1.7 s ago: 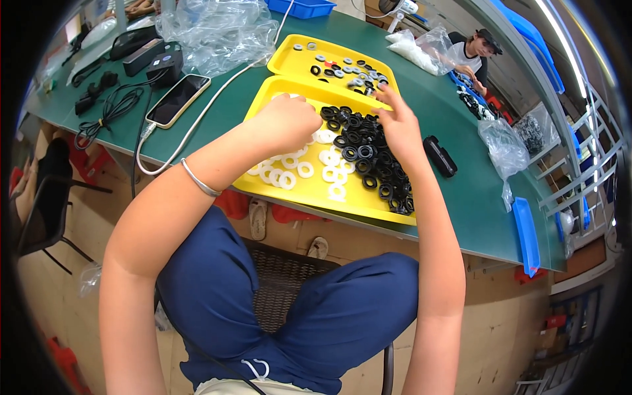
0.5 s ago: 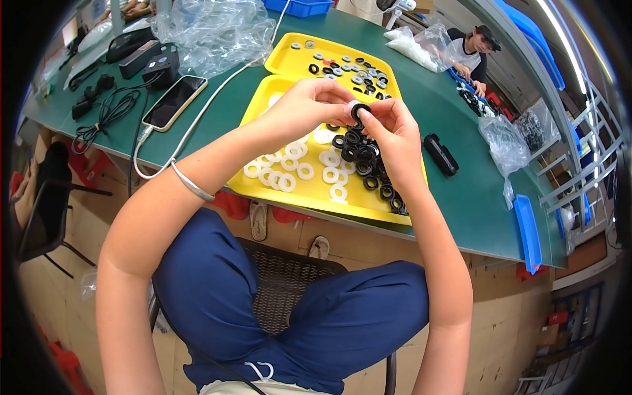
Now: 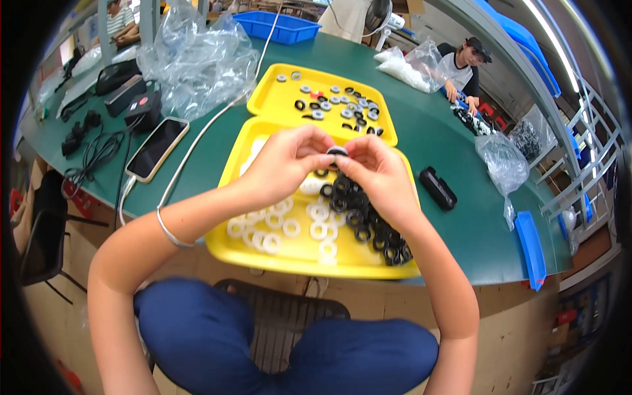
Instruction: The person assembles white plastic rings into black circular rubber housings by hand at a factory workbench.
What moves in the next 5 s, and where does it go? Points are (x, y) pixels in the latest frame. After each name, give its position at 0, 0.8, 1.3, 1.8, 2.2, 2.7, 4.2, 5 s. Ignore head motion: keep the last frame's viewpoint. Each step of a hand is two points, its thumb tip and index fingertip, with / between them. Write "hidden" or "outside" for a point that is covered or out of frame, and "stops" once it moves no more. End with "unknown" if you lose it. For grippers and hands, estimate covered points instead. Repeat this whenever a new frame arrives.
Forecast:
white plastic ring: (337, 149) (330, 145) (330, 149) (354, 131) hidden hidden hidden hidden
black rubber housing: (337, 154) (330, 149) (330, 153) (354, 135) hidden hidden hidden hidden
white plastic ring: hidden hidden hidden (302, 172) (302, 172) (299, 171) (315, 147) (322, 154)
black rubber housing: (321, 172) (321, 172) (321, 172) (321, 172) (321, 172) (322, 170) (335, 143) (334, 153)
left hand: (332, 160)/(332, 148) (321, 157)/(324, 144) (316, 160)/(325, 146) (308, 153)/(306, 143) (295, 161)/(291, 158) (297, 170)/(294, 161) (317, 151)/(323, 138) (320, 153)/(329, 143)
right hand: (341, 159)/(344, 154) (333, 157)/(342, 153) (335, 163)/(339, 154) (358, 137)/(358, 132) (360, 139)/(354, 138) (330, 174)/(329, 163) (340, 151)/(341, 136) (340, 149)/(339, 140)

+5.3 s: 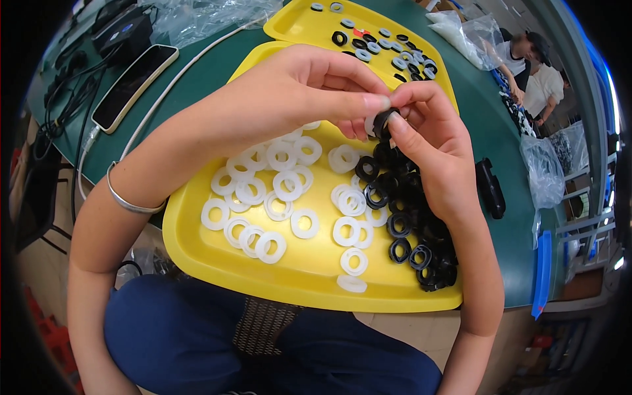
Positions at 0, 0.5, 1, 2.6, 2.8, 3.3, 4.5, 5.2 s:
white plastic ring: (373, 122) (387, 105) (390, 124) hidden hidden hidden hidden hidden
white plastic ring: hidden hidden hidden (366, 108) (372, 108) (378, 92) (386, 107) (380, 120)
black rubber housing: hidden hidden hidden (399, 106) (404, 98) (408, 114) (384, 117) (375, 127)
left hand: (378, 115)/(387, 100) (368, 135)/(381, 99) (362, 138)/(380, 120) (361, 111)/(369, 102) (371, 104)/(369, 104) (369, 96)/(368, 96) (360, 126)/(372, 106) (351, 127)/(377, 114)
right hand: (395, 122)/(391, 105) (383, 125)/(396, 100) (396, 132)/(402, 117) (398, 113)/(391, 96) (422, 101)/(414, 80) (406, 114)/(406, 98) (390, 123)/(408, 104) (383, 137)/(398, 115)

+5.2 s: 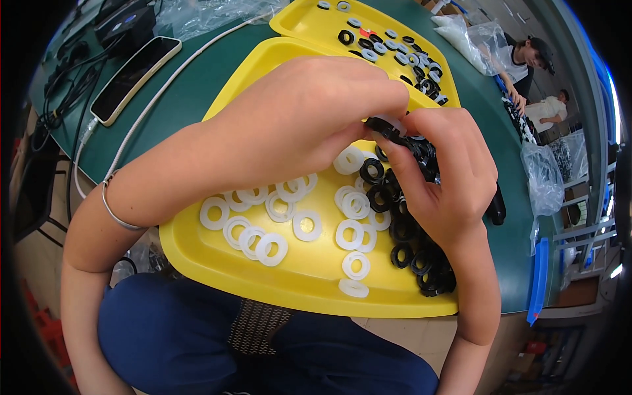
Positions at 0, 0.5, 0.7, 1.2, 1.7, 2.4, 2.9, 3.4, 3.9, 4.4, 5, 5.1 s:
white plastic ring: (388, 121) (392, 141) (395, 117) hidden hidden hidden hidden hidden hidden hidden hidden hidden
black rubber housing: (383, 128) (389, 148) (392, 125) hidden hidden hidden hidden hidden hidden hidden hidden hidden
white plastic ring: hidden hidden hidden hidden (328, 103) (381, 94) (386, 90) (396, 113) (402, 106) (402, 121) hidden hidden
black rubber housing: hidden hidden hidden (345, 103) (365, 120) (425, 104) (433, 106) (408, 120) (400, 116) (403, 131) hidden hidden
left hand: (358, 128)/(386, 115) (359, 135)/(383, 127) (362, 130)/(386, 109) (309, 95)/(300, 84) (317, 103)/(313, 92) (372, 107)/(373, 89) (374, 103)/(391, 84) (394, 107)/(405, 100) (377, 127)/(394, 98) (369, 134)/(393, 111) (323, 118)/(315, 105) (328, 120)/(319, 106)
right hand: (390, 139)/(407, 118) (390, 153)/(399, 135) (391, 135)/(402, 120) (446, 92)/(446, 70) (374, 134)/(371, 113) (446, 94)/(412, 84) (443, 100)/(427, 93) (410, 116)/(420, 104) (390, 124)/(411, 111) (393, 130)/(405, 109) (398, 122)/(392, 103) (378, 138)/(371, 120)

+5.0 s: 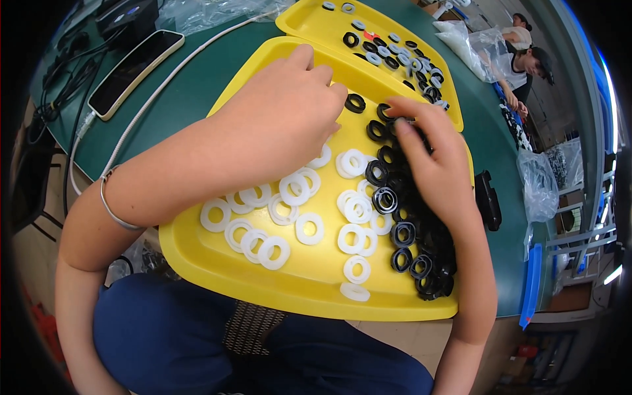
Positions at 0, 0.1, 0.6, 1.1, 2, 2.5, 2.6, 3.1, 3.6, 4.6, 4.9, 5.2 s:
white plastic ring: hidden hidden (371, 107) (402, 106) (410, 112) (408, 115) (408, 122) (438, 94) hidden hidden hidden hidden
black rubber housing: (377, 130) (379, 131) (426, 126) (431, 116) (419, 122) (404, 124) (401, 128) (439, 104) hidden hidden hidden hidden
white plastic ring: hidden hidden hidden hidden hidden hidden hidden hidden hidden (368, 102) (373, 105) (382, 106)
black rubber housing: (354, 103) (354, 103) (354, 103) (354, 103) (354, 103) hidden hidden hidden (355, 103) (407, 118) (412, 111) (409, 112)
left hand: (329, 121)/(321, 108) (333, 124)/(324, 109) (374, 106)/(365, 99) (394, 106)/(399, 96) (392, 130)/(411, 109) (380, 124)/(400, 110) (372, 123)/(392, 109) (367, 74)/(399, 53) (311, 99)/(311, 83) (357, 107)/(351, 97) (374, 115)/(373, 111) (370, 121)/(386, 96)
right hand: (402, 128)/(397, 109) (381, 143)/(376, 126) (434, 109)/(416, 109) (440, 111)/(422, 97) (419, 122)/(430, 117) (402, 127)/(418, 119) (396, 132)/(415, 119) (439, 104)/(438, 96) (371, 137)/(368, 103) (411, 117)/(407, 116) (421, 115)/(416, 103) (413, 123)/(414, 95)

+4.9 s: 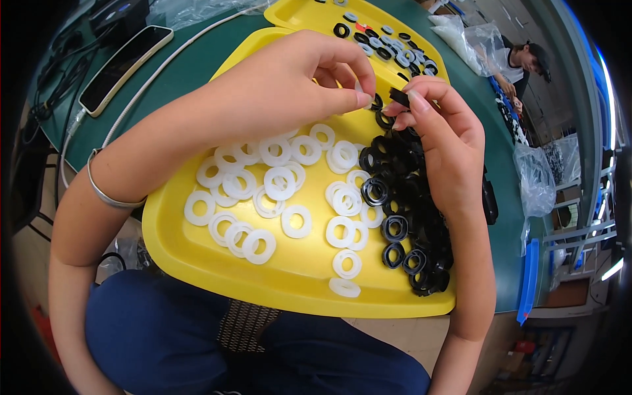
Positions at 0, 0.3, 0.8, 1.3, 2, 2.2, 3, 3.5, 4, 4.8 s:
white plastic ring: (360, 93) (370, 94) (369, 92) (381, 98) (391, 108) (395, 101) (409, 92) (413, 88) hidden hidden
black rubber housing: (400, 98) (397, 98) (393, 109) (386, 107) (387, 116) (392, 111) (404, 102) (408, 100) (444, 95) hidden
left hand: (361, 103)/(361, 100) (358, 109)/(374, 84) (368, 116)/(381, 94) (364, 120)/(384, 101) (351, 111)/(377, 98) (351, 110)/(381, 93) (365, 97)/(397, 80) (386, 101)/(397, 69) (309, 78)/(292, 62) (354, 99)/(357, 97)
right hand: (411, 103)/(406, 91) (403, 111)/(404, 83) (397, 114)/(405, 97) (388, 116)/(411, 112) (395, 122)/(408, 110) (394, 119)/(404, 104) (402, 118)/(419, 102) (396, 111)/(408, 84) (434, 92)/(430, 88) (387, 124)/(387, 111)

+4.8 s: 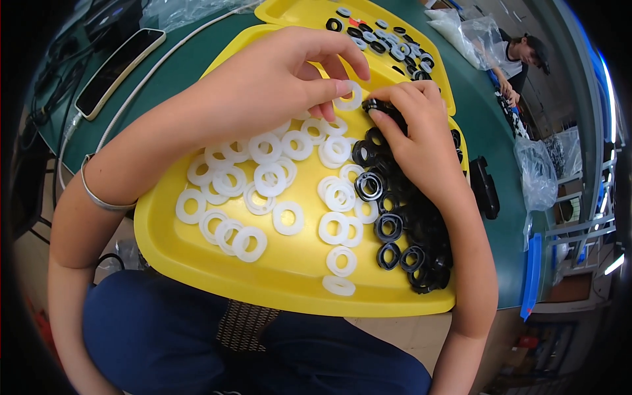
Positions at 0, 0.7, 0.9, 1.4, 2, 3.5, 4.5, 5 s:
white plastic ring: (347, 95) (365, 77) (366, 69) (378, 89) (375, 102) (424, 77) hidden hidden
black rubber housing: (375, 106) (402, 97) (405, 99) (380, 100) (369, 111) (423, 85) hidden hidden
left hand: (346, 91)/(350, 89) (362, 82)/(370, 68) (361, 71)/(366, 57) (359, 108)/(388, 84) (344, 113)/(368, 94) (335, 72)/(363, 25) (278, 82)/(277, 69) (318, 86)/(331, 64)
right hand: (382, 117)/(382, 103) (390, 104)/(411, 90) (405, 97)/(415, 94) (381, 104)/(400, 95) (374, 124)/(390, 97) (420, 83)/(407, 87) (379, 110)/(381, 99) (379, 106)/(381, 95)

